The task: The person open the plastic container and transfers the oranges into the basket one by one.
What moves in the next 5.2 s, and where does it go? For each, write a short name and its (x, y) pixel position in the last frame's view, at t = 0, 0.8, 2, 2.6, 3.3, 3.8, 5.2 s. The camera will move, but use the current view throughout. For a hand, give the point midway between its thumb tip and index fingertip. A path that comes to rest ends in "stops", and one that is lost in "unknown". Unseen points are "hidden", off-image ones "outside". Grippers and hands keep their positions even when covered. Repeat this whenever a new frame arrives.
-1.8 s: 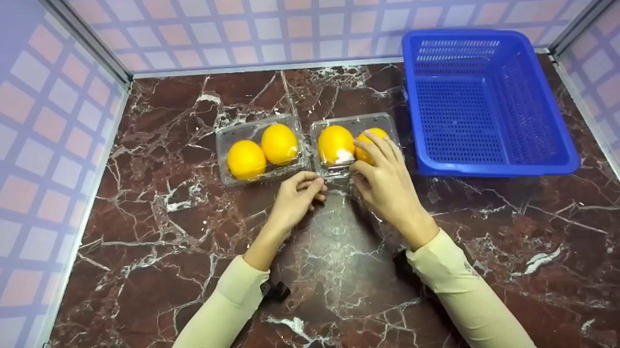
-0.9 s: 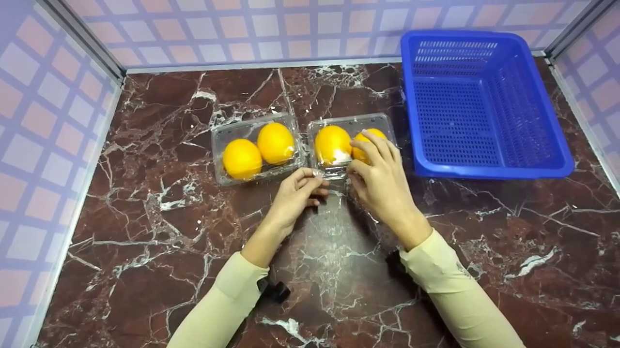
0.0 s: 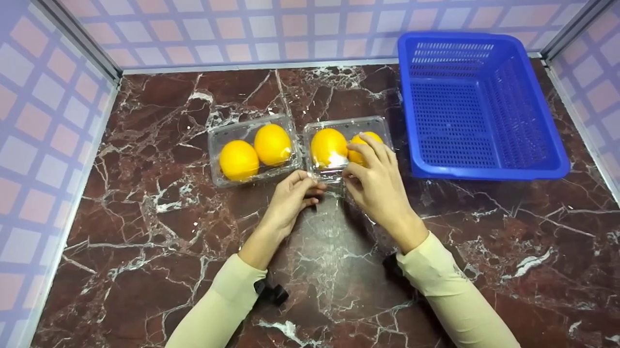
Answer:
left hand: (314, 179) (315, 176) (362, 175) (366, 172) (367, 170) (367, 170) (339, 123)
right hand: (343, 173) (342, 163) (391, 169) stops

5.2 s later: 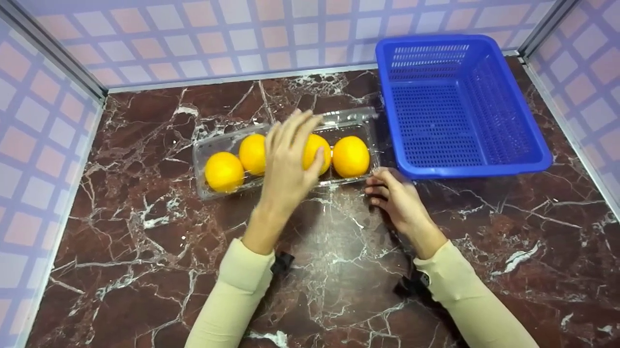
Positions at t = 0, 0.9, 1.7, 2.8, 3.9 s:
left hand: (319, 129) (296, 120) (302, 175) (306, 207) (307, 206)
right hand: (372, 171) (372, 173) (338, 170) (305, 154) (304, 157)

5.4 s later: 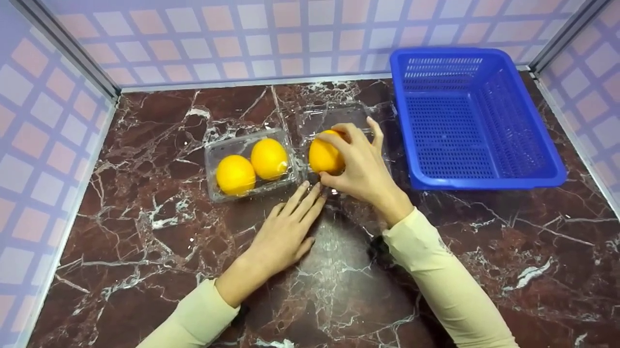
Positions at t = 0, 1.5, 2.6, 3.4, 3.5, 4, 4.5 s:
orange: (329, 152) (436, 132) (437, 154) (434, 158) stops
right hand: (316, 152) (421, 129) (423, 147) (421, 151) (421, 152) (418, 153) (418, 147)

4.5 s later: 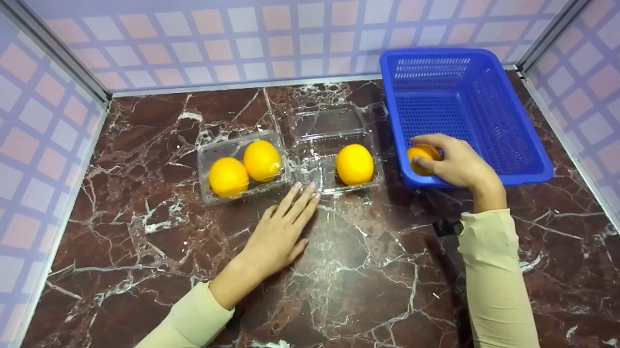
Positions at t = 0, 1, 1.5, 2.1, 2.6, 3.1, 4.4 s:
right hand: (408, 147) (410, 145) (422, 129) (414, 124) (366, 142) (344, 157) (333, 158)

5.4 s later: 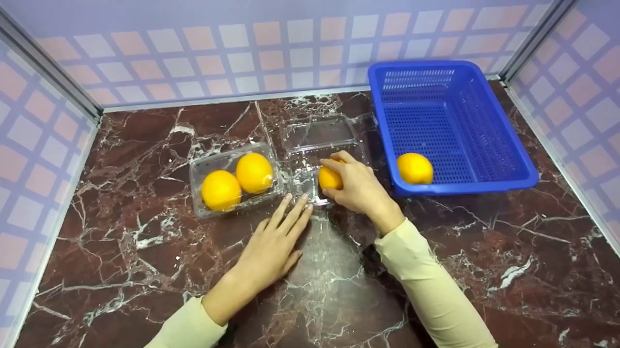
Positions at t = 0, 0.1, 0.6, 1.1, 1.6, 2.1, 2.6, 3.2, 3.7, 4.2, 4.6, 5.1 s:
orange: (335, 176) (334, 176) (335, 175) (336, 175) (336, 171) (366, 153) (412, 142) (447, 149) (452, 161) (449, 167) stops
right hand: (318, 172) (318, 172) (320, 172) (320, 171) (323, 165) (352, 148) (399, 136) (435, 141) (439, 153) stops

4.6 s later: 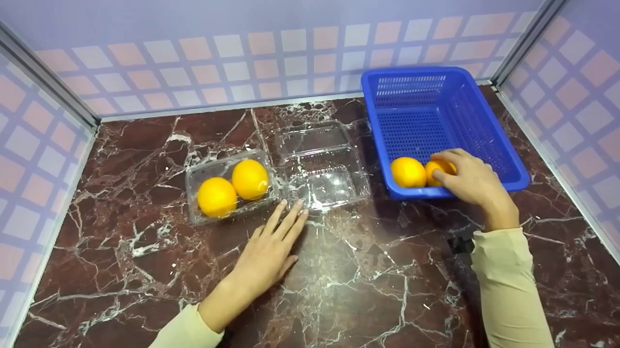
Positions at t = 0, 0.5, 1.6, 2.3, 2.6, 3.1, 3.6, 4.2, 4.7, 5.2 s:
clear plastic clamshell container: (319, 165) (319, 165) (319, 165) (319, 165) (319, 165) (319, 165) (319, 166) (329, 161) (338, 157) (338, 156)
left hand: (298, 231) (298, 231) (298, 231) (298, 231) (300, 230) (299, 230) (299, 231) (311, 222) (321, 213) (321, 210)
right hand: (426, 161) (427, 158) (426, 151) (368, 177) (346, 198) (338, 217) (339, 218) (350, 210) (357, 204) (356, 201)

